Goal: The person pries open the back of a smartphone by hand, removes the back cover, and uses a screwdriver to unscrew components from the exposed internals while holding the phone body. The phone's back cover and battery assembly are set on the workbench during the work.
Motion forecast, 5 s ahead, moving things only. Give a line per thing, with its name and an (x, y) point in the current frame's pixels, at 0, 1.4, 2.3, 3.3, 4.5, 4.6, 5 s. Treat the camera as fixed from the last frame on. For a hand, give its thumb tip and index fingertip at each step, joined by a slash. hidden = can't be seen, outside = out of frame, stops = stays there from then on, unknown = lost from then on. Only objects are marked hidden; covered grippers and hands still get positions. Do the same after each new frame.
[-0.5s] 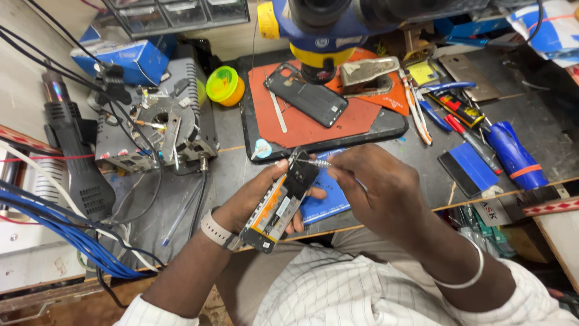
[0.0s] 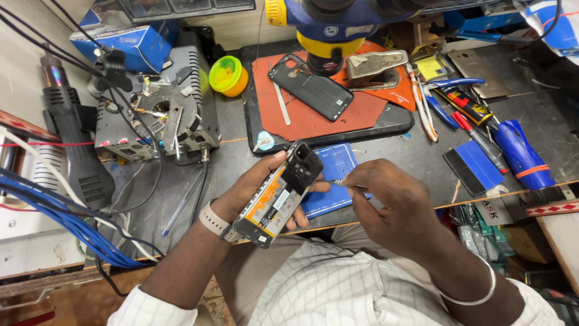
opened smartphone with exposed battery: (280, 195) (277, 195) (278, 192) (278, 192) (276, 189) (275, 189) (271, 185)
silver precision screwdriver: (349, 185) (329, 177) (356, 171) (354, 169) (349, 170) (344, 182) (345, 175)
left hand: (279, 151)/(318, 170) (281, 151)/(315, 179) (277, 147)/(319, 166) (276, 147)/(318, 166) (272, 145)/(316, 164) (270, 144)/(316, 164) (264, 141)/(310, 157)
right hand: (352, 190)/(349, 184) (331, 190)/(324, 162) (361, 176)/(364, 169) (357, 175)/(359, 167) (354, 169)/(361, 160) (342, 179)/(348, 164) (348, 180)/(354, 170)

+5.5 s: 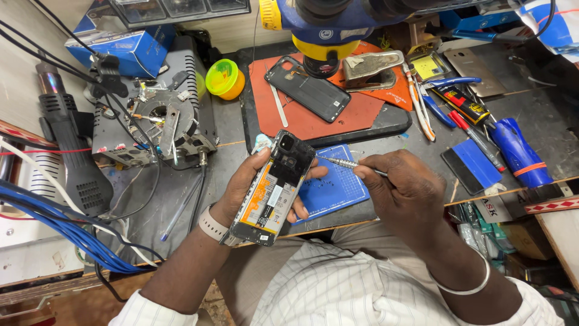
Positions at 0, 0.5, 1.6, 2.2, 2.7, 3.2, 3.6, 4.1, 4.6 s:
silver precision screwdriver: (353, 166) (351, 168) (345, 164) (343, 159) (350, 174) (353, 163) stops
left hand: (263, 145)/(314, 158) (265, 146)/(314, 158) (267, 149)/(306, 157) (266, 146)/(308, 156) (263, 145)/(313, 161) (265, 146)/(314, 162) (271, 151)/(312, 162) stops
right hand: (357, 168)/(364, 165) (354, 170)/(361, 167) (335, 176)/(339, 145) (343, 163)/(347, 151) (352, 179)/(354, 171) (354, 168)/(359, 160) (341, 177)/(346, 157) (349, 174)/(342, 146) (358, 169)/(353, 164)

